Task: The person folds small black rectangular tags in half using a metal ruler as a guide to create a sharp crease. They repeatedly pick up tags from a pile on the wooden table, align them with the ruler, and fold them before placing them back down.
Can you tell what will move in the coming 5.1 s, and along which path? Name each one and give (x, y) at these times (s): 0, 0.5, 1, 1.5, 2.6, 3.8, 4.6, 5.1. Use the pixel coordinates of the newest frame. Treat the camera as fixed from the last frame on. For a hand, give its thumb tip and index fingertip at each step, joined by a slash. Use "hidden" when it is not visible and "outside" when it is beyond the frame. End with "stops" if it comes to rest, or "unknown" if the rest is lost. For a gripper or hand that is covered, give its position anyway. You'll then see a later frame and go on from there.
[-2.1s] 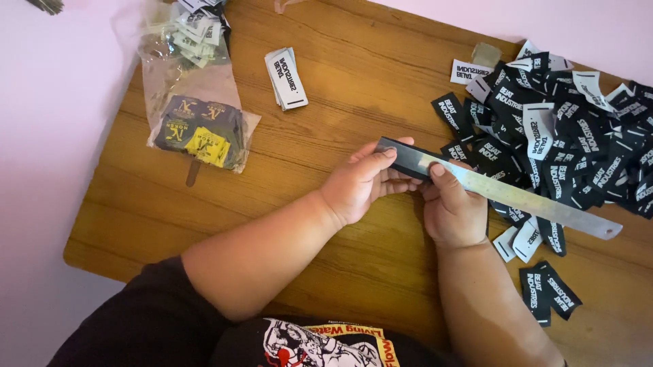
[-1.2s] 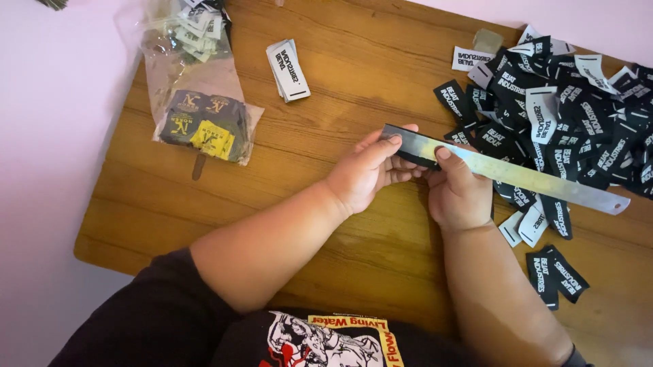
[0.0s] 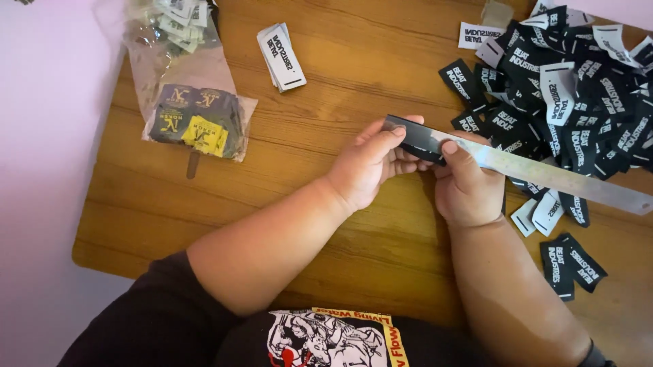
metal ruler: (518, 167) (521, 169) (522, 169) (523, 170) (530, 171) stops
left hand: (407, 130)/(413, 125) (405, 129)/(407, 119) (402, 125)/(405, 115) (396, 123)/(398, 112) (393, 120)/(388, 112) stops
right hand: (446, 147)/(438, 141) (446, 146)/(445, 140) (445, 147)/(439, 144) (446, 143)/(443, 145) (445, 142)/(443, 147) (444, 140)/(442, 140) (445, 140)/(452, 129) (446, 142)/(453, 131)

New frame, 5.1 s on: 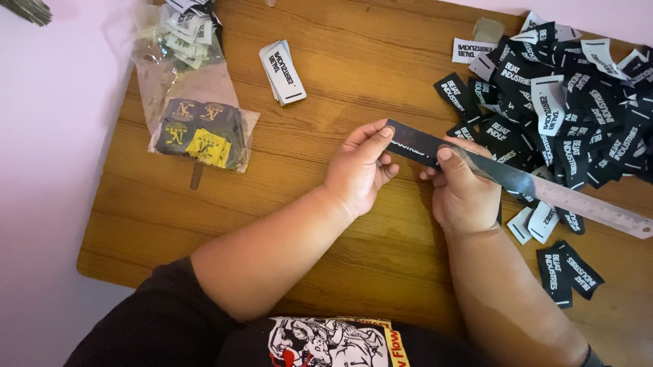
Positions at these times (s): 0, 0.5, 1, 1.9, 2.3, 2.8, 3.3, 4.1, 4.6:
metal ruler: (522, 181) (522, 181) (522, 180) (521, 182) (520, 180) (519, 181) (522, 181) (520, 180) (521, 162)
black fabric tag with white lettering: (414, 145) (414, 145) (413, 145) (412, 147) (411, 146) (411, 145) (414, 148) (415, 149) (418, 162)
right hand: (441, 153)/(447, 143) (440, 152)/(446, 144) (440, 150)/(451, 137) (435, 150)/(447, 138) (434, 150)/(445, 139) (435, 152)/(447, 140) (446, 151)/(448, 142) (452, 154)/(449, 144) (447, 171)/(452, 149)

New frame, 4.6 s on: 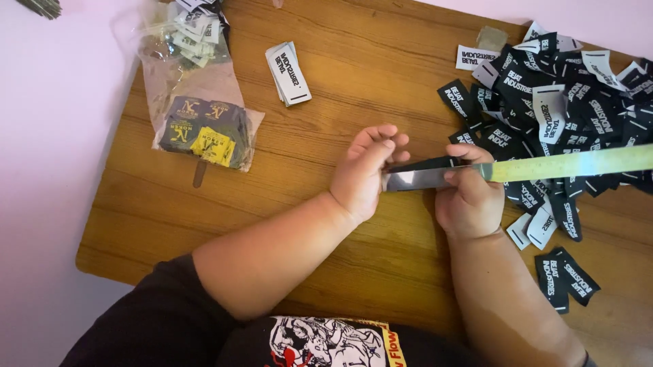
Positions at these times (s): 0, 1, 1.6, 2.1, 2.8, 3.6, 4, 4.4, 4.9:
metal ruler: (522, 169) (521, 170) (518, 168) (534, 179) (539, 177) (537, 187) stops
left hand: (394, 146)/(395, 132) (425, 161)/(423, 149) (424, 156)/(419, 144) (417, 152)/(416, 145) (420, 159)/(419, 152) (422, 162)/(415, 152) (423, 163)/(417, 152) (421, 162)/(418, 146) (422, 162)/(419, 147)
right hand: (449, 176)/(455, 154) (467, 161)/(478, 135) (443, 167)/(452, 132) (440, 164)/(444, 148) (433, 164)/(437, 151) (434, 163)/(439, 158) (436, 167)/(439, 166) stops

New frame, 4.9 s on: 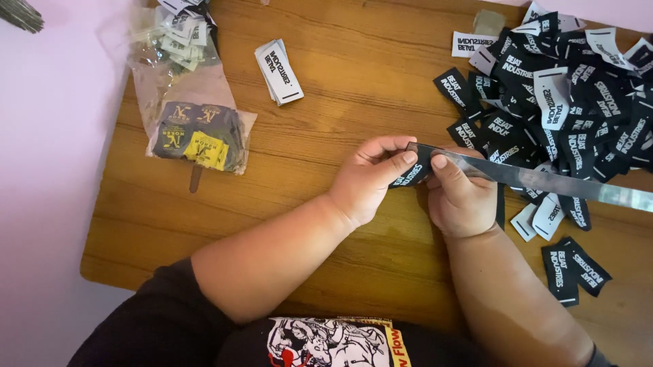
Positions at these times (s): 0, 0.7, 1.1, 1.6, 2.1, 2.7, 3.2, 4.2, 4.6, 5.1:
metal ruler: (539, 180) (534, 175) (530, 166) (520, 165) (516, 195) (514, 185) (518, 176) stops
black fabric tag with white lettering: (416, 167) (413, 169) (422, 171) (412, 157) (403, 148) (407, 152) (411, 144) stops
left hand: (417, 156)/(413, 140) (412, 151)/(410, 138) (414, 158)/(416, 147) (399, 147)/(391, 142) (385, 134)/(380, 135) (386, 131)/(382, 132) (393, 136)/(388, 132) (387, 135)/(386, 123) stops
right hand: (430, 159)/(430, 160) (430, 159)/(430, 151) (432, 164)/(431, 147) (441, 161)/(429, 136) (430, 162)/(420, 151) (438, 158)/(440, 149) (438, 156)/(447, 141) (443, 149)/(448, 138) stops

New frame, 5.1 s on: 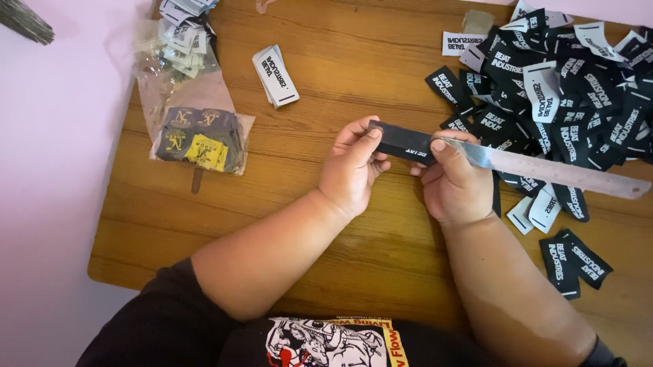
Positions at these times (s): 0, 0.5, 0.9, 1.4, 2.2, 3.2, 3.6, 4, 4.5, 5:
metal ruler: (508, 162) (522, 167) (496, 137) (534, 135) (529, 171) stops
black fabric tag with white lettering: (402, 143) (408, 150) (431, 172) (418, 156) (408, 155) (400, 155) stops
left hand: (378, 132)/(377, 122) (382, 135)/(379, 129) (376, 132)/(386, 127) (407, 162)/(401, 156) (399, 146)/(396, 140) (396, 143)/(392, 134) (397, 142)/(393, 133) (394, 143)/(390, 133) (397, 143)/(393, 135) (399, 143)/(394, 136)
right hand: (435, 143)/(438, 136) (443, 143)/(450, 141) (447, 152)/(447, 147) (448, 149)/(446, 142) (429, 150)/(421, 157) (420, 147)/(420, 141) (415, 148)/(417, 145) (420, 150)/(416, 160) stops

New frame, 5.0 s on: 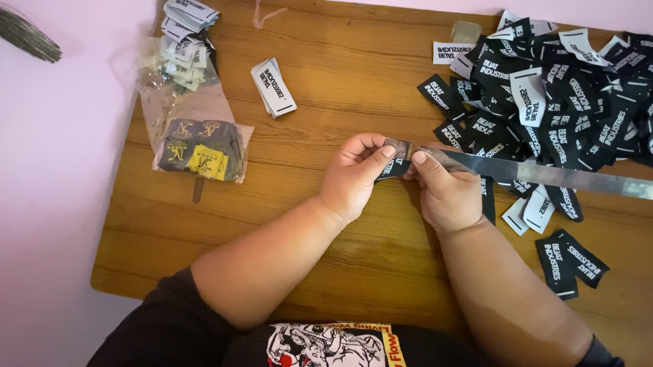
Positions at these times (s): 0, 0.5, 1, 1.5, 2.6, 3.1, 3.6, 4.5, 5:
metal ruler: (524, 172) (524, 172) (517, 172) (506, 167) (514, 166) (515, 159) (515, 160) (514, 152) (552, 198)
black fabric tag with white lettering: (395, 162) (394, 163) (397, 164) (390, 160) (402, 160) (408, 160) (407, 157) (415, 159) (458, 116)
left hand: (394, 149)/(389, 142) (394, 150)/(389, 140) (392, 153)/(381, 147) (377, 158)/(379, 134) (383, 144)/(375, 135) (388, 146)/(379, 138) (386, 143)/(374, 137) (391, 151)/(379, 139) (386, 149)/(380, 141)
right hand: (417, 154)/(414, 168) (417, 155)/(414, 164) (416, 150)/(413, 149) (412, 154)/(419, 131) (425, 151)/(438, 132) (434, 150)/(450, 133) (435, 150)/(448, 134) (445, 146)/(452, 133) (501, 131)/(506, 120)

